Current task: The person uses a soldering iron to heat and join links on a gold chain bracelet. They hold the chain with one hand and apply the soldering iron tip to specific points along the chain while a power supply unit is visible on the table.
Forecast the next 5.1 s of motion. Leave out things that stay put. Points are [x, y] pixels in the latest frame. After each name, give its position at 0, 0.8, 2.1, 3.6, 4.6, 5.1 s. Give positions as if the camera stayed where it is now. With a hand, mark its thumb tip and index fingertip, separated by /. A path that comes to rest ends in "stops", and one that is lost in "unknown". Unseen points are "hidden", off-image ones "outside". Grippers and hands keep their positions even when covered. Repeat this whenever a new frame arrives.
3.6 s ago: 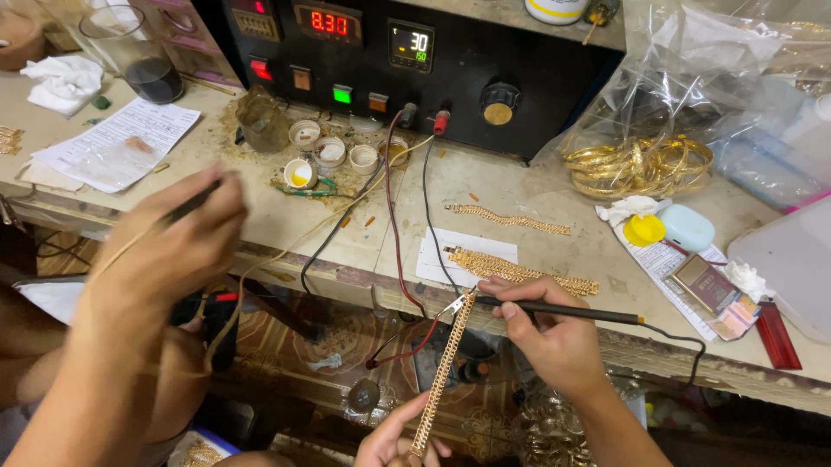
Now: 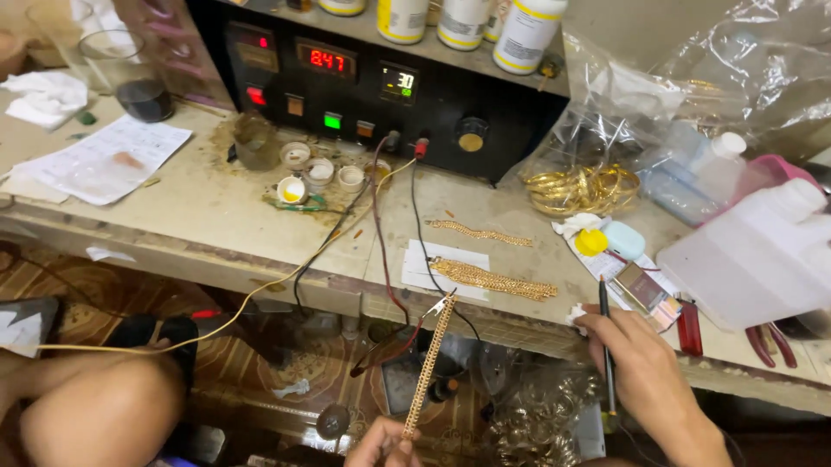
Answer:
black pen-shaped soldering tool: [606, 345] [466, 361] [650, 309] [599, 300] [613, 295] [613, 301]
gold chain bracelet: [428, 366] [434, 372] hidden [503, 282] stops
gold chain bracelet: [480, 233] [480, 233] [480, 233] [480, 233] [480, 233] [499, 230]
crumpled white tissue: [578, 315] [436, 332] hidden [679, 284] stops
left hand: [408, 440]/[418, 442] [426, 440]/[438, 444] unknown
right hand: [592, 342]/[580, 322] [443, 356]/[438, 351] [634, 286]/[635, 251] [570, 294]/[564, 280] [583, 280]/[582, 269] [582, 283]/[583, 271]

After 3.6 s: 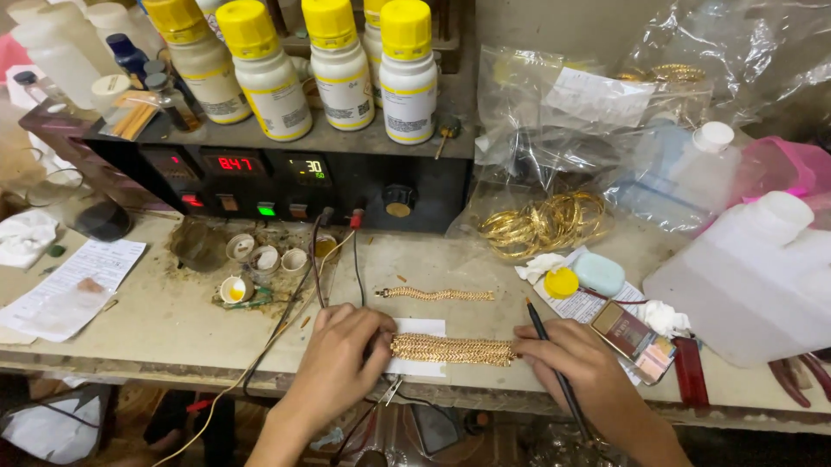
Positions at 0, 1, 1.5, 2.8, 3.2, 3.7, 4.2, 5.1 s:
black pen-shaped soldering tool: [556, 366] [568, 361] [572, 366] [427, 411] [425, 427] [421, 425] [426, 422] [408, 436]
gold chain bracelet: [436, 294] [436, 294] [446, 293] [371, 429] [381, 442] [391, 437] [392, 436] [384, 424]
left hand: [387, 340]/[395, 336] [395, 293]/[390, 284] [406, 289]/[404, 282] outside outside outside/[370, 456] outside [397, 439]/[377, 413]
right hand: [524, 361]/[514, 348] [533, 346]/[531, 334] [536, 347]/[535, 334] [392, 390]/[382, 376] [387, 400]/[380, 386] [396, 399]/[378, 387] [399, 411]/[375, 400] [370, 447]/[346, 421]

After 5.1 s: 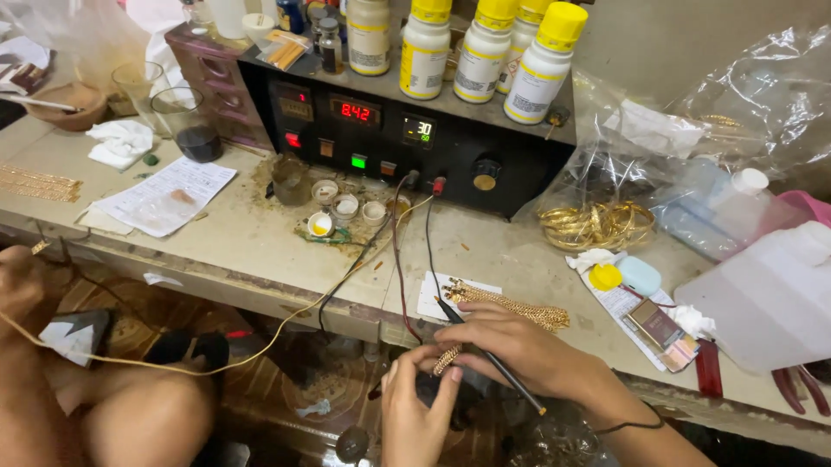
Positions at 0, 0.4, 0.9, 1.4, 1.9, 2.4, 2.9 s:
black pen-shaped soldering tool: [491, 357] [487, 367] [484, 358] [481, 368] [475, 375] [609, 318] [415, 193]
gold chain bracelet: [445, 359] [434, 365] [429, 359] [426, 356] [425, 373] [456, 390] [466, 386]
left hand: [456, 373]/[436, 352] [448, 369]/[432, 365] [439, 362]/[428, 351] [433, 358]/[428, 349] [445, 384]/[425, 356] [455, 454]/[453, 434] [9, 254]/[9, 271]
right hand: [455, 362]/[437, 338] [452, 363]/[444, 350] [447, 360]/[441, 344] [444, 362]/[438, 347] [445, 371]/[431, 351] [592, 295]/[569, 266] [388, 191]/[384, 202]

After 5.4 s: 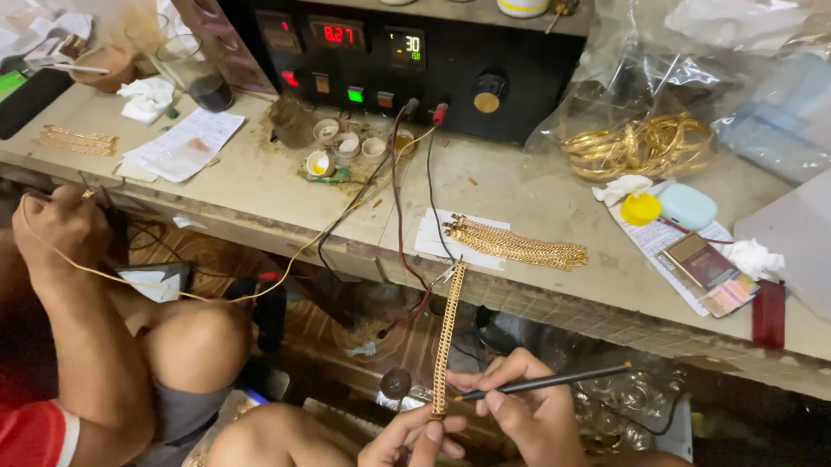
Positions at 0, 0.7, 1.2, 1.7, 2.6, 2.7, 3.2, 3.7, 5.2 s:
black pen-shaped soldering tool: [545, 381] [546, 400] [546, 401] [546, 402] [548, 400] [549, 400] [549, 400] [550, 423] [554, 410]
left hand: [391, 398]/[392, 388] [448, 417]/[460, 405] [446, 419]/[459, 405] [446, 417]/[463, 405] [447, 418]/[463, 407] [448, 417]/[462, 407] [449, 418]/[462, 407] [448, 421]/[456, 404] [453, 428]/[459, 406]
right hand: [489, 387]/[486, 394] [482, 405]/[482, 405] [481, 407]/[481, 406] [482, 407]/[482, 405] [480, 404]/[481, 404] [481, 405]/[482, 404] [483, 405]/[482, 404] [478, 414]/[480, 411] [487, 405]/[486, 402]

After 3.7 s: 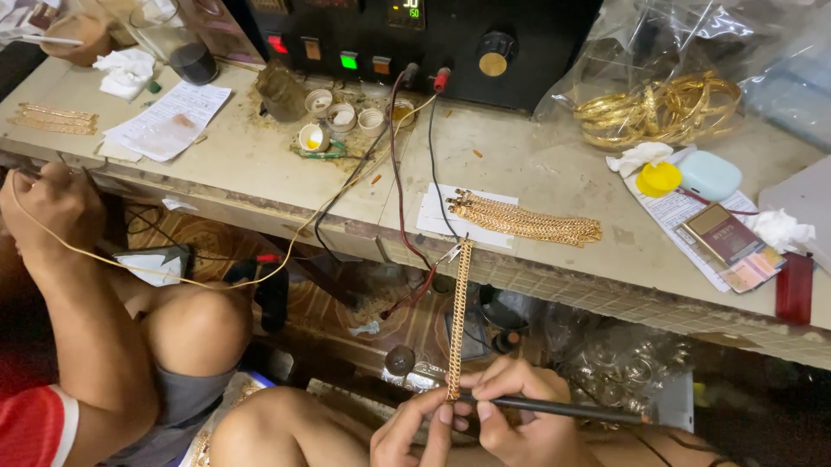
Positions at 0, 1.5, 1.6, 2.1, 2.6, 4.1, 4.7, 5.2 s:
black pen-shaped soldering tool: [556, 409] [560, 394] [557, 391] [549, 399] [551, 401] [551, 402] [554, 396] [557, 398]
right hand: [479, 400]/[481, 396] [488, 390]/[487, 385] [485, 385]/[487, 382] [478, 392]/[479, 390] [477, 394]/[479, 389] [479, 394]/[480, 390] [479, 387]/[481, 379] [481, 388]/[484, 381]

